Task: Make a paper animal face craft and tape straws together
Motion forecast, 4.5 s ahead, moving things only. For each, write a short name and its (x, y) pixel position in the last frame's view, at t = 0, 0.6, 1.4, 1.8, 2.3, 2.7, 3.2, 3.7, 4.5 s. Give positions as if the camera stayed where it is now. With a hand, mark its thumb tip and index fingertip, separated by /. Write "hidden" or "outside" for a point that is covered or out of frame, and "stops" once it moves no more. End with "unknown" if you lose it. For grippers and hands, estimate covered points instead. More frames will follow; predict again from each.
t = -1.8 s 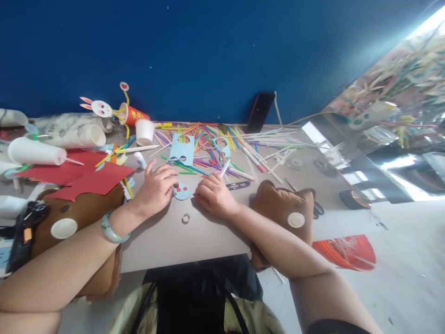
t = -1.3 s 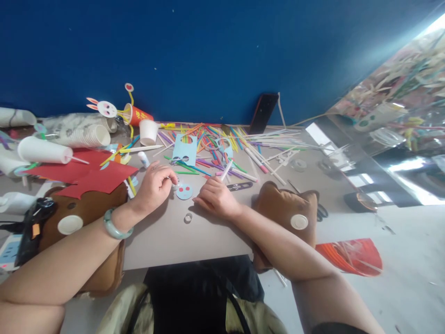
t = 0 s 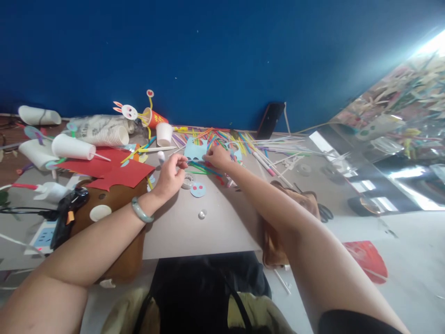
light blue paper with cut-out holes: (195, 149) (198, 140) (200, 144) (200, 147) (192, 155) (191, 154) (194, 158) (192, 158) (190, 156)
left hand: (180, 172)/(186, 161) (194, 164)/(186, 151) (195, 165)/(190, 170) (192, 162)/(187, 167) (187, 162)/(183, 166) (186, 162)/(182, 167) (190, 163)/(186, 169) (185, 165)/(184, 157) (185, 169)/(190, 164)
right hand: (205, 156)/(209, 158) (214, 152)/(220, 151) (207, 158)/(216, 160) (211, 161)/(214, 163) (263, 133)/(264, 135) (269, 132)/(270, 134) (255, 140)/(254, 140) (246, 146)/(245, 145) (233, 149)/(230, 149)

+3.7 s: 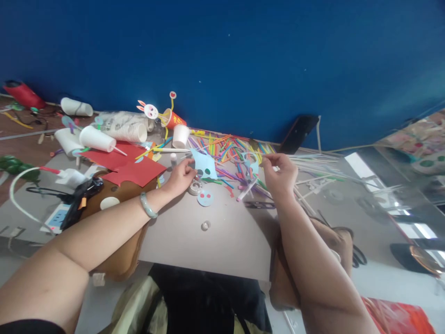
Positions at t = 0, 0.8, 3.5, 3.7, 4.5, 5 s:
yellow paper sheet: hidden hidden (133, 156) (144, 145) (213, 171) (211, 166)
left hand: (196, 170)/(196, 162) (195, 174)/(201, 170) (204, 176)/(203, 169) (202, 176)/(204, 170) (205, 167)/(205, 162) (201, 163)/(201, 156)
right hand: (265, 160)/(264, 159) (250, 161)/(247, 161) (139, 144)/(137, 147) (150, 124)/(149, 130) (236, 175)/(236, 174) (294, 158)/(296, 161)

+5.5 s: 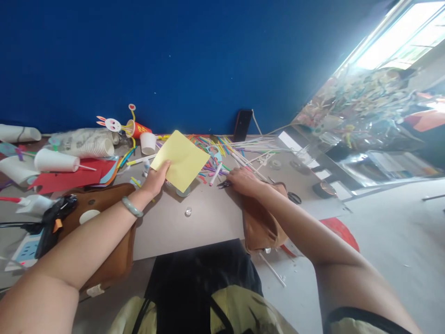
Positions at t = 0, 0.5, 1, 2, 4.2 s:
yellow paper sheet: (180, 161) (179, 157) (184, 164) (185, 160) (175, 152)
small black snips: (226, 184) (233, 155) (221, 153) (223, 154) (209, 159)
left hand: (169, 161)/(168, 159) (168, 161)/(168, 158) (175, 165)/(175, 164) (181, 170)/(180, 173) (173, 163)/(169, 171)
right hand: (236, 184)/(231, 184) (228, 162)/(231, 162) (207, 158)/(212, 164) (209, 159)/(217, 167) (210, 158)/(206, 173)

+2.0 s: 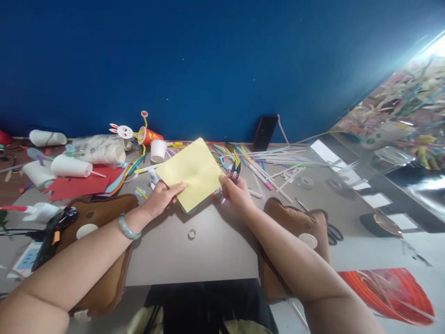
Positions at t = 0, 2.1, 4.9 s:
yellow paper sheet: (191, 173) (181, 164) (184, 165)
small black snips: (235, 173) (218, 177) (213, 180)
left hand: (186, 185)/(185, 187) (178, 177)/(173, 186) (179, 179)/(169, 191)
right hand: (219, 175)/(228, 185) (220, 174)/(215, 189) (217, 176)/(213, 190)

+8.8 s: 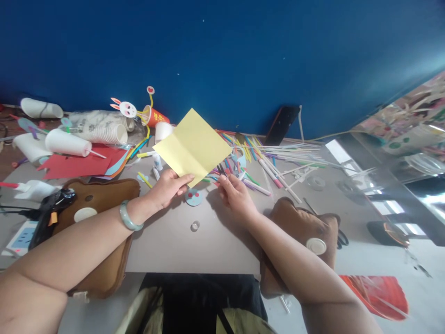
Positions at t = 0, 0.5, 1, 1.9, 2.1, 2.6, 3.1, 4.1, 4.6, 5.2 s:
yellow paper sheet: (193, 148) (190, 143) (197, 151) (196, 150) (196, 150) (197, 151) (197, 151) (194, 149) (205, 160) (224, 148)
small black snips: (217, 180) (210, 181) (210, 181) (210, 180) (210, 180) (210, 180) (209, 180) (214, 176) (237, 172) (245, 166)
left hand: (198, 176)/(196, 177) (195, 173)/(190, 179) (198, 181)/(187, 192) (197, 181)/(184, 193) (198, 181)/(183, 194) (199, 182)/(183, 195) (199, 183)/(183, 196) (200, 181)/(186, 190) (203, 190)/(200, 194) (204, 194)/(199, 193)
right hand: (220, 173)/(220, 183) (214, 177)/(213, 194) (213, 177)/(212, 193) (214, 176)/(213, 192) (214, 176)/(212, 192) (214, 176)/(213, 192) (212, 177)/(214, 194) (215, 178)/(219, 191) (221, 174)/(232, 188) (233, 167)/(238, 181)

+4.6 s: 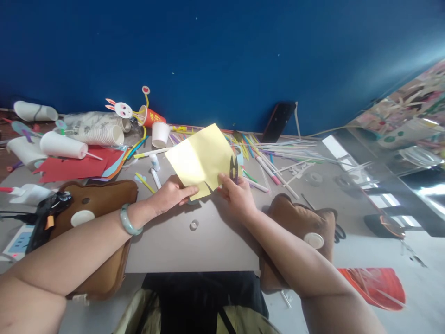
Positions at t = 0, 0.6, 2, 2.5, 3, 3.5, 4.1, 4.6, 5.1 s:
yellow paper sheet: (202, 159) (219, 147) (62, 142) (90, 159) stops
small black snips: (234, 170) (242, 163) (99, 133) (125, 132) (120, 167) (132, 172) (113, 150) (113, 151) (188, 144)
small yellow paper piece: (201, 191) (200, 194) hidden (199, 180) (201, 196) (199, 228) (195, 229) stops
left hand: (201, 189)/(198, 193) (202, 193)/(197, 192) (197, 182)/(191, 174) (197, 180)/(195, 178) (199, 192)/(199, 190) (195, 227)/(201, 223) (193, 228)/(199, 225) (193, 228)/(197, 226) (192, 230)/(194, 227)
right hand: (218, 172)/(230, 186) (230, 165)/(235, 179) (103, 148)/(109, 153) (124, 139)/(126, 138) (142, 177)/(138, 172) (143, 187)/(145, 179) (132, 166)/(126, 156) (132, 170)/(129, 160) (199, 162)/(198, 157)

